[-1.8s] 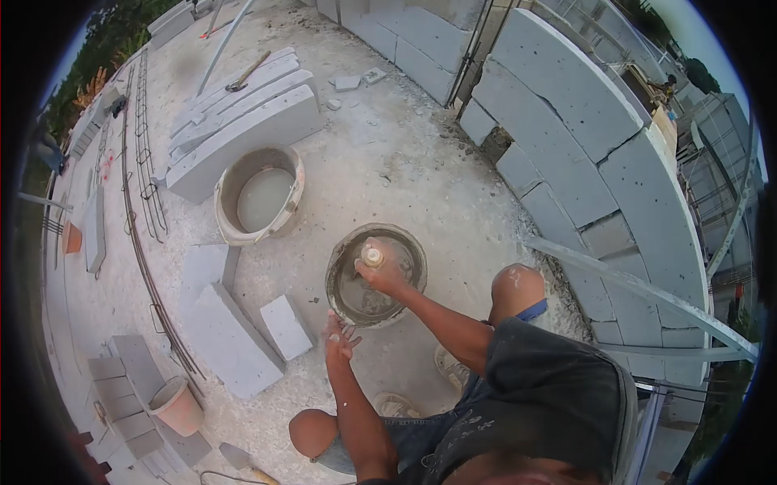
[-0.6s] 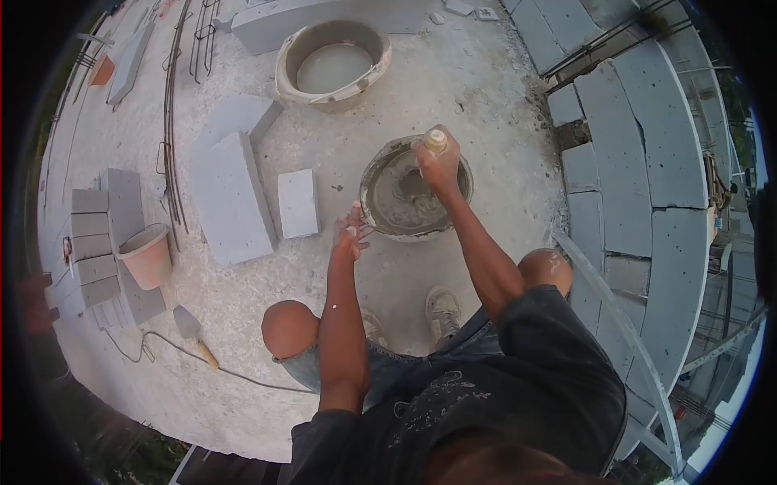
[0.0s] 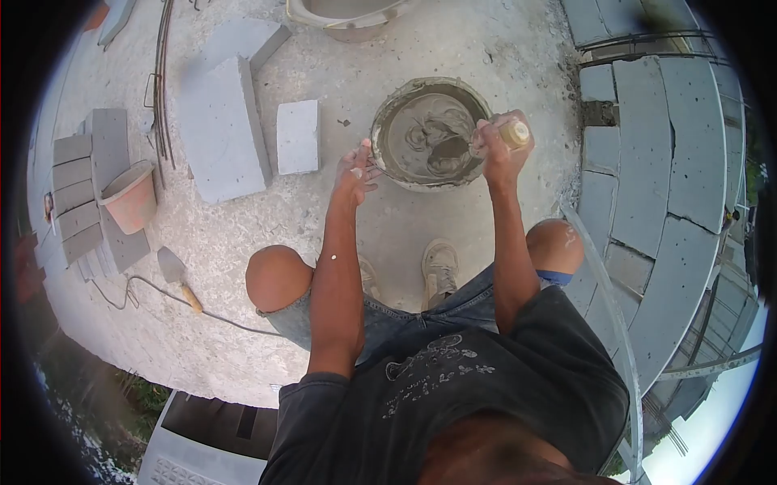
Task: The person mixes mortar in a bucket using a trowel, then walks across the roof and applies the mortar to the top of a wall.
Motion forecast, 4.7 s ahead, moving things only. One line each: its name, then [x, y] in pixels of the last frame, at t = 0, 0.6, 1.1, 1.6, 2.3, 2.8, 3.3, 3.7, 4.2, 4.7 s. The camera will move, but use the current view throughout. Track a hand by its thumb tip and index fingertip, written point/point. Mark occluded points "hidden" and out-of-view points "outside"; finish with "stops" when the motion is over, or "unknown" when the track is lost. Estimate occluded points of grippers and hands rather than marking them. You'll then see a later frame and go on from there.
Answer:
mortar-coated trowel with wooden handle: [478, 142] [464, 122] [475, 91] [474, 139] [489, 135] [419, 135] [452, 112] [477, 146] [478, 102] [501, 137]
right hand: [485, 123]/[494, 129] [465, 105]/[476, 107] [480, 71]/[493, 82] [478, 120]/[488, 126] [518, 114]/[525, 123] [426, 121]/[437, 121] [455, 82]/[464, 87] [487, 139]/[497, 147] [465, 76]/[475, 81] [500, 121]/[509, 112]

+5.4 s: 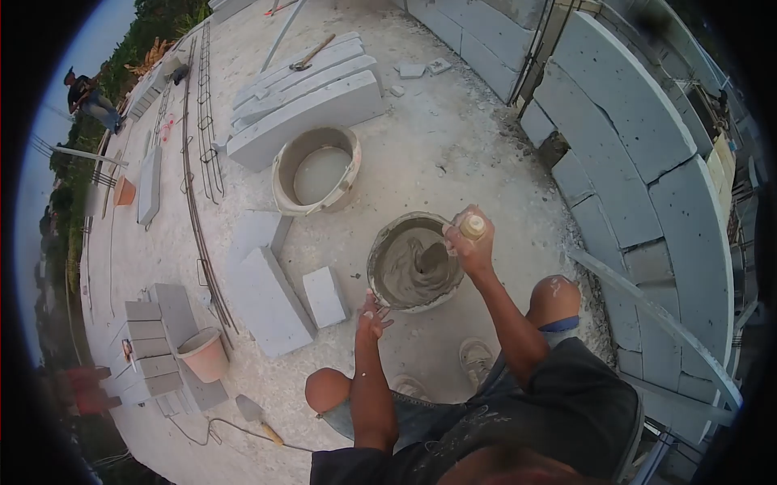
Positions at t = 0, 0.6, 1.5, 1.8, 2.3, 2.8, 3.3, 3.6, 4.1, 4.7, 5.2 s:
mortar-coated trowel with wooden handle: [449, 242] [431, 247] [423, 252] [403, 237] [405, 254] [387, 230] [418, 263] [383, 237] [412, 257] [421, 264] [398, 241]
right hand: [448, 231]/[459, 233] [419, 246]/[428, 241] [408, 255]/[418, 248] [388, 237]/[397, 232] [396, 265]/[401, 256] [380, 221]/[391, 221] [418, 246]/[428, 245] [382, 220]/[390, 220] [407, 240]/[416, 239] [423, 262]/[432, 263] [392, 220]/[400, 220]

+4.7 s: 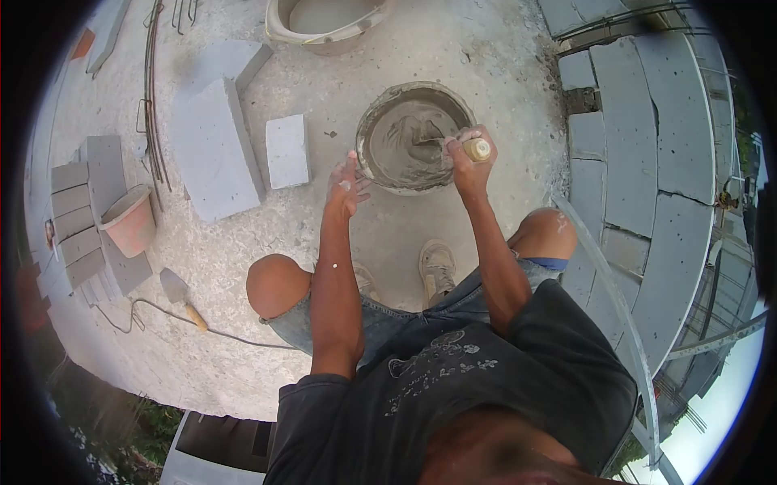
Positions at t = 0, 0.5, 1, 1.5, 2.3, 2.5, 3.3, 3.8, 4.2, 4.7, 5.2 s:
mortar-coated trowel with wooden handle: [448, 142] [438, 104] [477, 127] [403, 137] [444, 135] [464, 123] [461, 125] [418, 133] [436, 128] [462, 143] [434, 115]
right hand: [452, 142]/[463, 146] [442, 77]/[453, 81] [494, 114]/[506, 123] [406, 126]/[416, 127] [447, 124]/[456, 129] [488, 107]/[499, 111] [478, 107]/[488, 111] [424, 119]/[432, 120] [438, 101]/[446, 104] [484, 122]/[495, 129] [448, 95]/[460, 100]

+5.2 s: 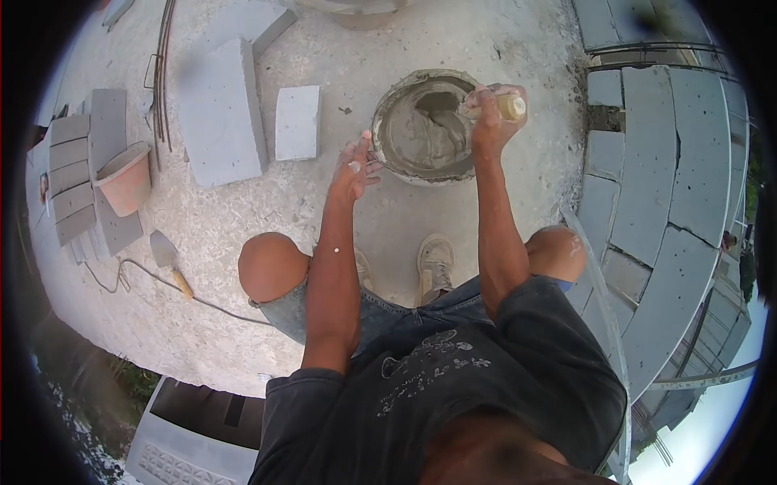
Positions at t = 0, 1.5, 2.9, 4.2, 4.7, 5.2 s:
mortar-coated trowel with wooden handle: [465, 107] [462, 100] [458, 105] [491, 94] [474, 129] [476, 117]
left hand: [369, 132]/[371, 145] [367, 131]/[370, 145] [367, 131]/[370, 144] [370, 149]/[370, 163] [364, 115]/[365, 131] [371, 130]/[370, 144]
right hand: [483, 89]/[495, 96] [477, 83]/[489, 88] [479, 85]/[489, 90] [513, 82]/[522, 86] [496, 82]/[502, 86] [498, 98]/[506, 100]

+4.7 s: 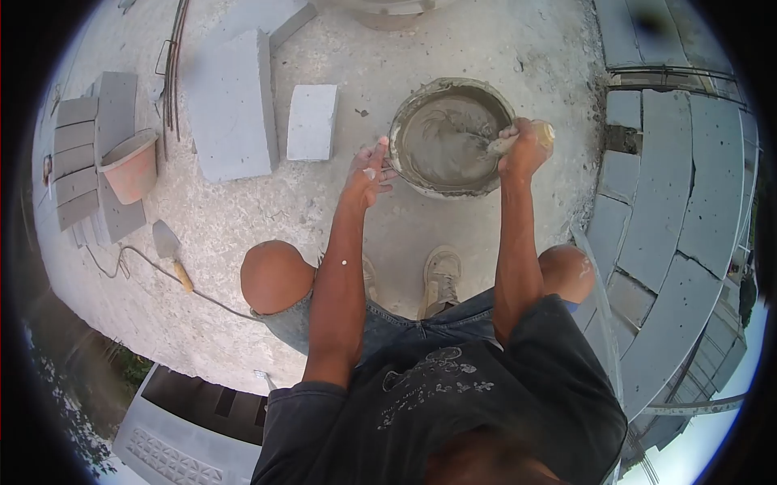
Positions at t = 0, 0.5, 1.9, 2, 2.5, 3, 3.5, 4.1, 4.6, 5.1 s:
mortar-coated trowel with wooden handle: [497, 145] [498, 132] [481, 136] [489, 113] [514, 142] [485, 140] [483, 122] [522, 131] [491, 137] [482, 132]
left hand: [383, 121]/[382, 136] [388, 137]/[386, 150] [388, 134]/[388, 151] [385, 130]/[387, 145] [384, 141]/[385, 155] stops
right hand: [523, 98]/[529, 103] [523, 114]/[530, 117] [485, 112]/[495, 115] [493, 84]/[506, 90] [547, 121]/[558, 126] [493, 134]/[506, 140] [494, 90]/[504, 95] [537, 120]/[549, 125] [498, 131]/[508, 141] [489, 103]/[499, 108]

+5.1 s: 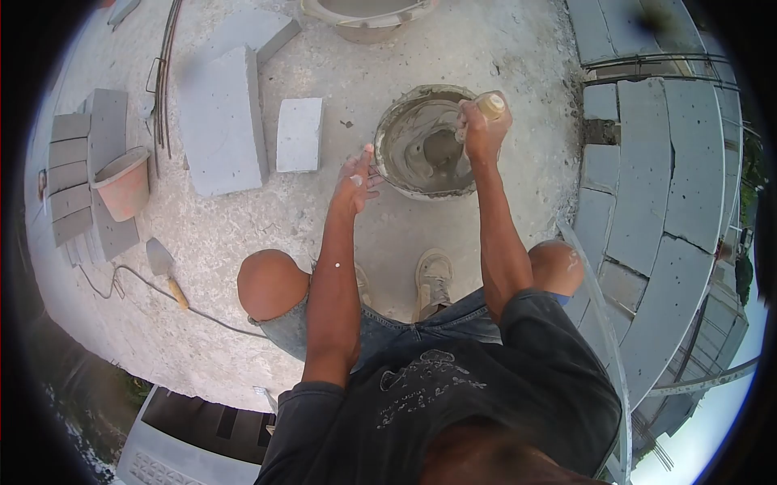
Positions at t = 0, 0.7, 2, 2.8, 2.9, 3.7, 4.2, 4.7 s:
mortar-coated trowel with wooden handle: [461, 132] [490, 145] [456, 153] [477, 161] [492, 165] [486, 127] [467, 100] [456, 137]
right hand: [466, 105]/[475, 108] [501, 118]/[510, 123] [462, 147]/[474, 151] [486, 142]/[498, 146] [529, 158]/[541, 162] [498, 113]/[512, 117] [471, 86]/[485, 94] [459, 115]/[469, 116]

